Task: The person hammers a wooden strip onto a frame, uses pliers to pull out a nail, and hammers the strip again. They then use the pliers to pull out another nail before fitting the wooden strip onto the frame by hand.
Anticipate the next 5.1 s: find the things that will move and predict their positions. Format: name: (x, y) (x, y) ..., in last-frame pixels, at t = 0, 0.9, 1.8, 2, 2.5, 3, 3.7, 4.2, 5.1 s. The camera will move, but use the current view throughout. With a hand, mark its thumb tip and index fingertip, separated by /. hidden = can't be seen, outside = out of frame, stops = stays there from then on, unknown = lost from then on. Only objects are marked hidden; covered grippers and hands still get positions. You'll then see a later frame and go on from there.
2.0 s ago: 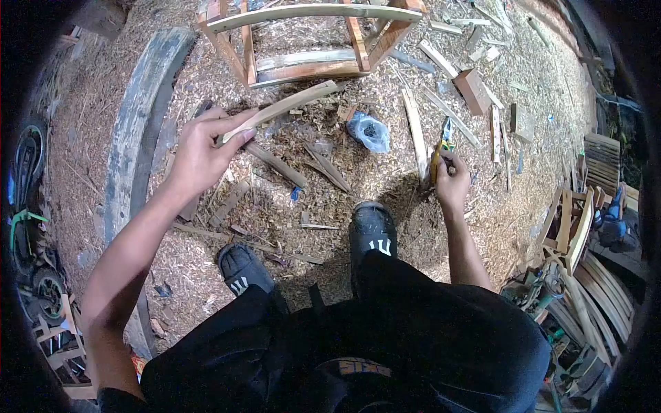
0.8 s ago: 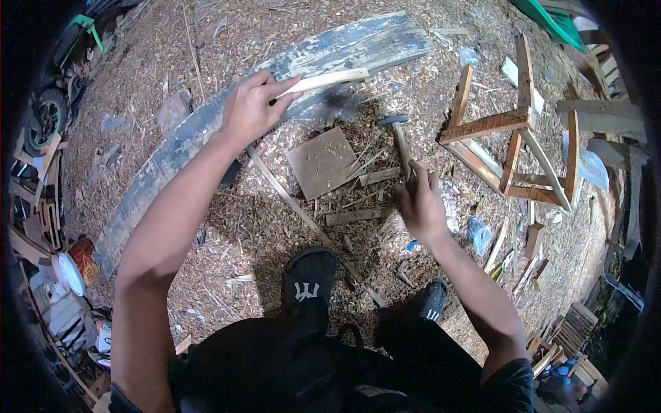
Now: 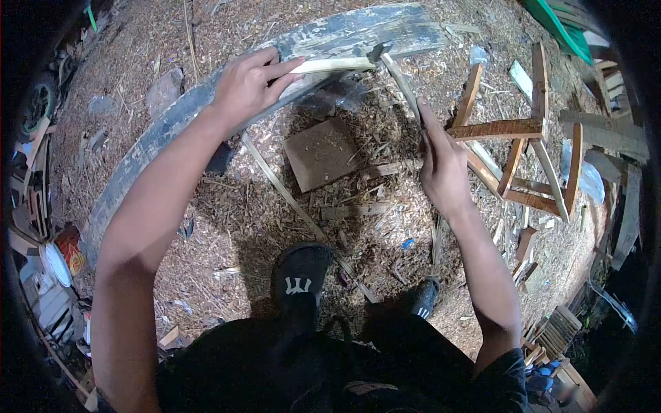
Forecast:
pale wooden strip: (315, 65) (320, 65) (318, 64) (319, 63) (320, 64) (320, 64) (321, 63) (319, 57) (457, 174)
wooden-handled hammer: (409, 97) (402, 98) (412, 95) (406, 97) (402, 101) (414, 92) (413, 96) (428, 163) (420, 201)
left hand: (294, 76)/(303, 59) (294, 76)/(304, 57) (292, 75)/(303, 56) (291, 75)/(302, 57) (290, 75)/(304, 57) (292, 75)/(303, 56) (292, 74)/(303, 55) (296, 62)/(297, 56) (451, 171)/(430, 170)
right hand: (430, 142)/(422, 101) (434, 143)/(416, 101) (428, 138)/(422, 100) (428, 137)/(420, 100) (432, 140)/(422, 101) (431, 135)/(423, 98) (426, 140)/(420, 101) (442, 190)/(445, 162) (495, 279)/(496, 277)

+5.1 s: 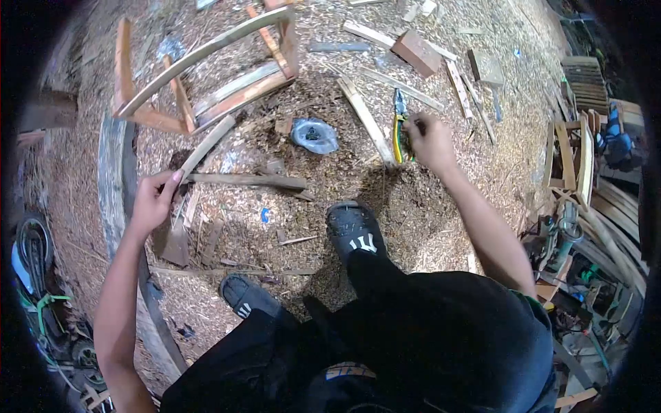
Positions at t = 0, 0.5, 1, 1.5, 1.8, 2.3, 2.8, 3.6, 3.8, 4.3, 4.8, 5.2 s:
pale wooden strip: (198, 154) (247, 124) (242, 133) (210, 158) (192, 175) (125, 208) (97, 232) stops
green and yellow pliers: (401, 126) (401, 125) (348, 121) (271, 149) (222, 164) (137, 172) (99, 198) (117, 172) (126, 176) (222, 201) (229, 202) (233, 194)
left hand: (179, 173)/(179, 187) (230, 138)/(233, 153) (220, 148)/(230, 166) (193, 172)/(206, 193) (175, 194)/(190, 211) (120, 222)/(137, 237) (96, 239)/(109, 252) (94, 241)/(107, 239) (94, 239)/(104, 232) (93, 230)/(98, 224) stops
right hand: (407, 128)/(412, 123) (400, 132)/(413, 126) (362, 166)/(342, 133) (313, 184)/(282, 166) (264, 186)/(240, 175) (140, 162)/(147, 182) (95, 195)/(110, 200) (109, 167)/(122, 170) (126, 168)/(137, 178) (221, 193)/(234, 194) (224, 173)/(232, 161) (255, 195)/(253, 172)

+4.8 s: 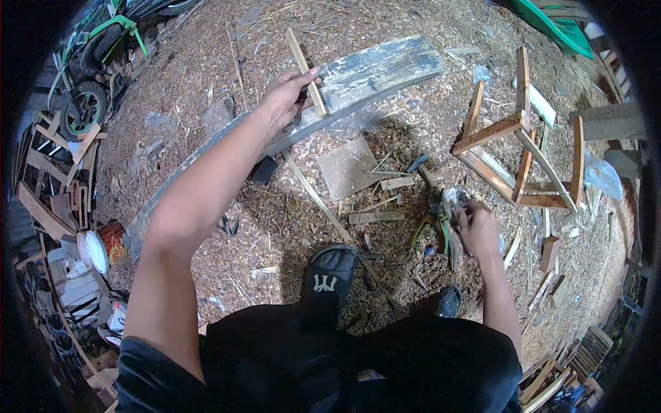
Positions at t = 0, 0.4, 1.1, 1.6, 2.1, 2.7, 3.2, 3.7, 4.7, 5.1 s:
pale wooden strip: (306, 71) (305, 70) (344, 67) (351, 66) (337, 65) (289, 68) (291, 65) (308, 62) (364, 85) (378, 90)
green and yellow pliers: (434, 220) (435, 217) (408, 174) (415, 153) (414, 146) (403, 84) (409, 96) (419, 197) (417, 155) (431, 150)
left hand: (317, 71)/(314, 74) (315, 69)/(316, 70) (360, 65)/(358, 67) (377, 71)/(373, 71) (358, 68)/(355, 70) (303, 63)/(299, 65) (297, 59)/(300, 59) (313, 52)/(315, 61) (369, 74)/(372, 73) (386, 79)/(389, 77)
right hand: (461, 208)/(468, 207) (442, 234)/(458, 223) (423, 200)/(412, 179) (423, 159)/(402, 154) (402, 155)/(403, 171) (403, 69)/(394, 85) (411, 88)/(402, 99) (422, 193)/(422, 200) (419, 167)/(413, 149) (431, 161)/(421, 144)

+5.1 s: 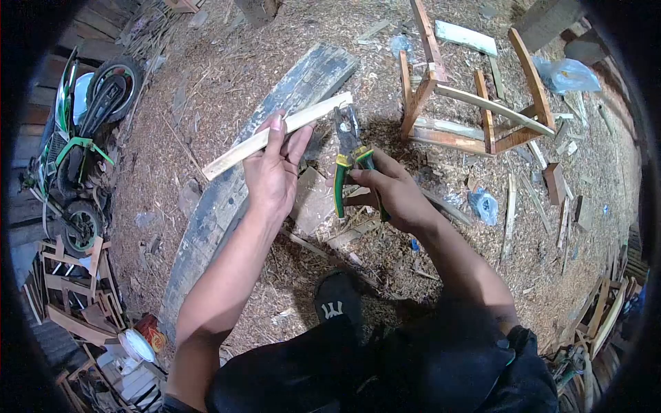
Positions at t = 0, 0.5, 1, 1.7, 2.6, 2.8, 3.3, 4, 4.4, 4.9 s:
pale wooden strip: (276, 132) (289, 142) (294, 144) (282, 140) (273, 145) (274, 145) (276, 146) (273, 151) (262, 153) (249, 138)
green and yellow pliers: (353, 158) (348, 168) (354, 174) (350, 169) (361, 170) (360, 172) (362, 179) (360, 186) (367, 195) (350, 194)
left hand: (274, 120)/(283, 113) (289, 129)/(293, 122) (295, 131)/(302, 125) (281, 127)/(289, 118) (279, 127)/(289, 122) (280, 126)/(290, 121) (284, 129)/(293, 123) (284, 132)/(291, 127) (287, 146)/(292, 137) (259, 125)/(263, 120)
right hand: (354, 170)/(343, 157) (347, 173)/(340, 166) (355, 172)/(347, 172) (357, 180)/(354, 160) (364, 195)/(366, 157) (362, 197)/(364, 159) (358, 195)/(358, 162) (364, 182)/(363, 161) (372, 182)/(364, 168) (359, 196)/(350, 172)

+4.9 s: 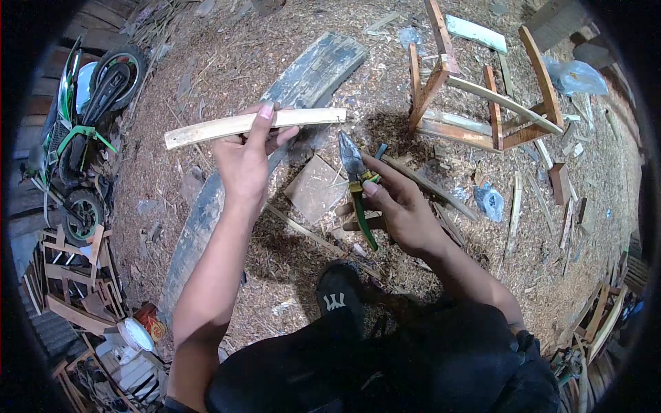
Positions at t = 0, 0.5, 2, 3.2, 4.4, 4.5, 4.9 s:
green and yellow pliers: (358, 183) (363, 176) (359, 184) (358, 186) (357, 196) (357, 203) (359, 217)
left hand: (267, 109)/(271, 104) (267, 109)/(273, 109) (267, 110)/(273, 109) (276, 112)/(283, 112) (274, 116)/(279, 116) (274, 117)/(278, 117) (293, 133)/(295, 135)
right hand: (368, 184)/(358, 161) (371, 183)/(370, 151) (366, 187)/(364, 157) (368, 188)/(360, 162) (354, 203)/(353, 176) (355, 206)/(353, 181) (353, 215)/(346, 198)

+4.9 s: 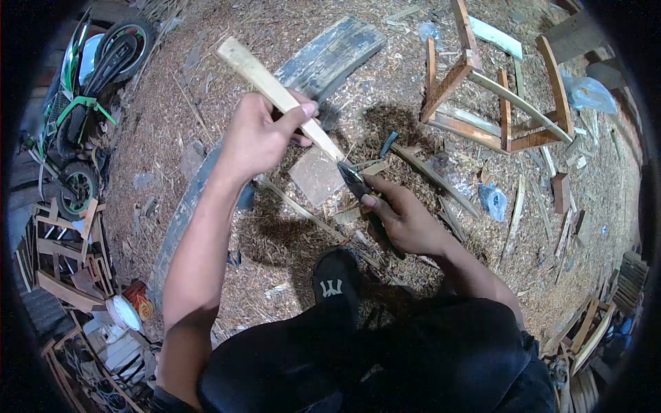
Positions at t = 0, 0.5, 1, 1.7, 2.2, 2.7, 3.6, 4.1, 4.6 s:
pale wooden strip: (283, 100) (300, 110) (306, 100) (315, 112) (296, 108) (264, 101) (289, 97) stops
wooden-handled hammer: (432, 176) (432, 176) (432, 176) (432, 176) (432, 176) (432, 176) (407, 115) (371, 99) (369, 96)
green and yellow pliers: (368, 201) (371, 211) (379, 203) (385, 207) (410, 219) (431, 221) stops
left hand: (312, 108)/(312, 110) (328, 134)/(328, 132) (336, 120)/(335, 120) (343, 122)/(341, 123) (304, 97)/(306, 102) (257, 91)/(273, 93) (301, 96)/(305, 86) stops
right hand: (365, 198)/(357, 180) (367, 204)/(358, 195) (374, 204)/(368, 188) (386, 197)/(378, 184) (412, 229)/(413, 206) (494, 211)/(482, 197) (423, 151)/(417, 141) (393, 136)/(379, 108) (391, 134)/(379, 103)

